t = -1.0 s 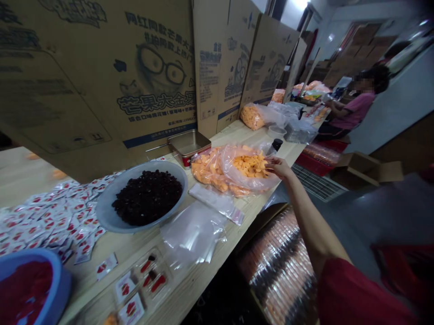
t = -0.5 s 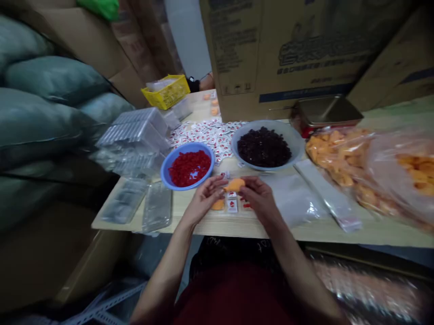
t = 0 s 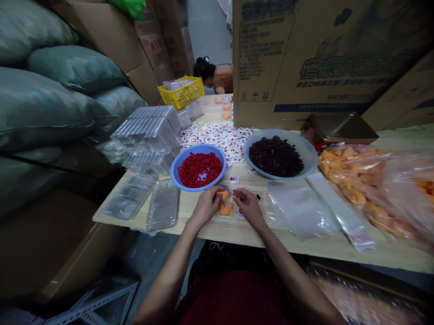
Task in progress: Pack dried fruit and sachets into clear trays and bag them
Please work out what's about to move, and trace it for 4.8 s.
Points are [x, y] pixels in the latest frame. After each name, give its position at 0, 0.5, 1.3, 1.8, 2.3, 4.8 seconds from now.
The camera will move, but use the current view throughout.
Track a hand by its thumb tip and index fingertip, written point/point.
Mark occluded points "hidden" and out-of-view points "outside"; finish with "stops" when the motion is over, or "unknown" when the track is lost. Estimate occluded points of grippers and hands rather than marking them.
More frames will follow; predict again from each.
orange dried mango slice: [224, 195] [228, 201] [226, 198] [221, 203] stops
clear plastic tray lid: [163, 204] [163, 204] [163, 204] [163, 204] [168, 202] [127, 199]
left hand: [221, 196]/[226, 192] [226, 195]/[232, 194] [222, 205]/[227, 200] [179, 204]/[179, 191] [172, 219]/[170, 221] [125, 213]/[130, 216]
right hand: [234, 198]/[233, 193] [238, 201]/[232, 197] [232, 209]/[224, 204] [262, 215]/[259, 205] unknown

